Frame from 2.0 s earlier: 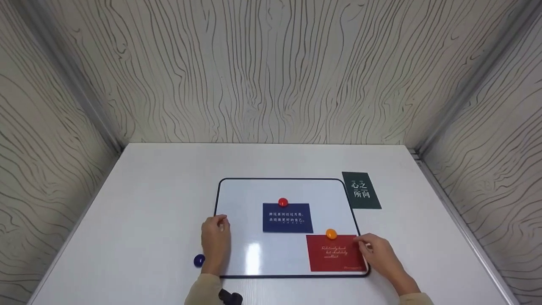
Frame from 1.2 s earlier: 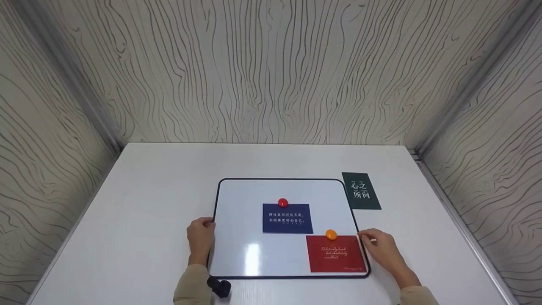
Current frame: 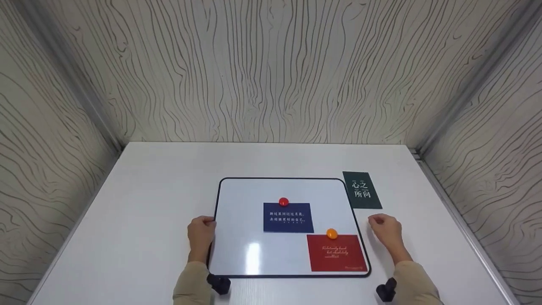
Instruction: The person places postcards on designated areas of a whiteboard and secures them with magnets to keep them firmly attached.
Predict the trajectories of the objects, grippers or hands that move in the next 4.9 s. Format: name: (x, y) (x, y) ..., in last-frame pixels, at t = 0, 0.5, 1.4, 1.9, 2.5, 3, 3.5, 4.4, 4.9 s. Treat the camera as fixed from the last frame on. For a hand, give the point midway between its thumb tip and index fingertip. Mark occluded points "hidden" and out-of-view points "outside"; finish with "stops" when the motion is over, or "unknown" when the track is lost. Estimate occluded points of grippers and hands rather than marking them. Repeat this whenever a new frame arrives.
right hand: (378, 227) (387, 224) (387, 215) (384, 214) (383, 215) (383, 215) (382, 214) (389, 213) (391, 212)

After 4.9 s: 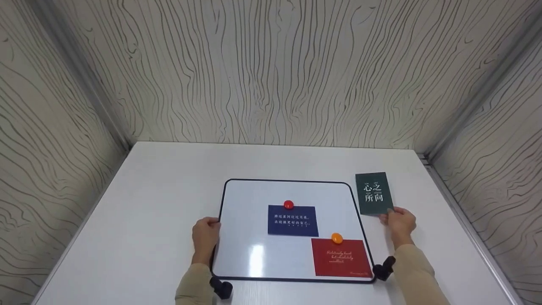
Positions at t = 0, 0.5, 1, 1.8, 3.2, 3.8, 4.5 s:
dark green postcard: (374, 193) (374, 191) (372, 191) (356, 193) (317, 201) (308, 204) (292, 213)
right hand: (398, 218) (398, 218) (396, 219) (380, 219) (342, 227) (332, 230) (317, 239)

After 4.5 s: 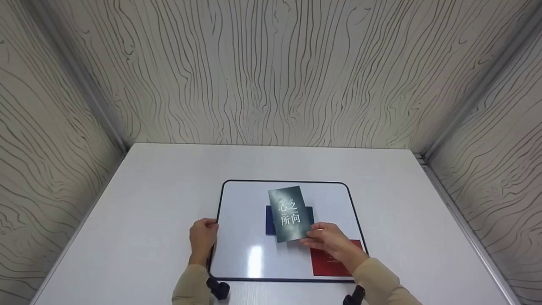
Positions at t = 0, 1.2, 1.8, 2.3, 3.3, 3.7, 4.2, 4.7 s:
dark green postcard: (290, 213) (271, 227) (261, 235) (254, 238) (245, 241) stops
right hand: (315, 239) (293, 251) (283, 257) (275, 261) (266, 267) (267, 269) stops

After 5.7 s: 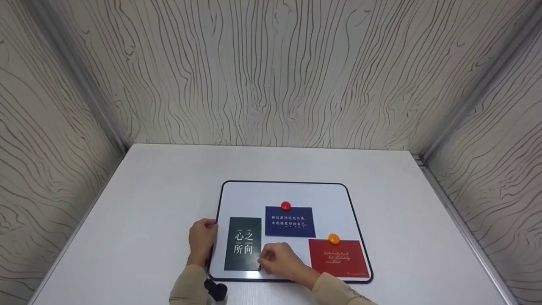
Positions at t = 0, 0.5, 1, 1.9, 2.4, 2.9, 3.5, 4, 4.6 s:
dark blue round magnet: hidden (201, 262) (201, 262) (201, 262) (201, 262) (201, 261) (201, 259) (203, 252) (208, 243)
left hand: (222, 231) (223, 234) (221, 241) (215, 262) (213, 269) (212, 270) (212, 268) (212, 261) (217, 252)

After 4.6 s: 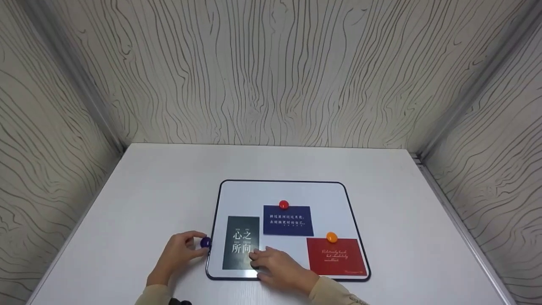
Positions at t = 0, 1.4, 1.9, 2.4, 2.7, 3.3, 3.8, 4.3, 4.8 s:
dark blue round magnet: (206, 242) (229, 226) (233, 223) (238, 219) (239, 217) (242, 215) (243, 214) (243, 215) hidden
left hand: (215, 251) (237, 235) (242, 232) (246, 226) (247, 225) stops

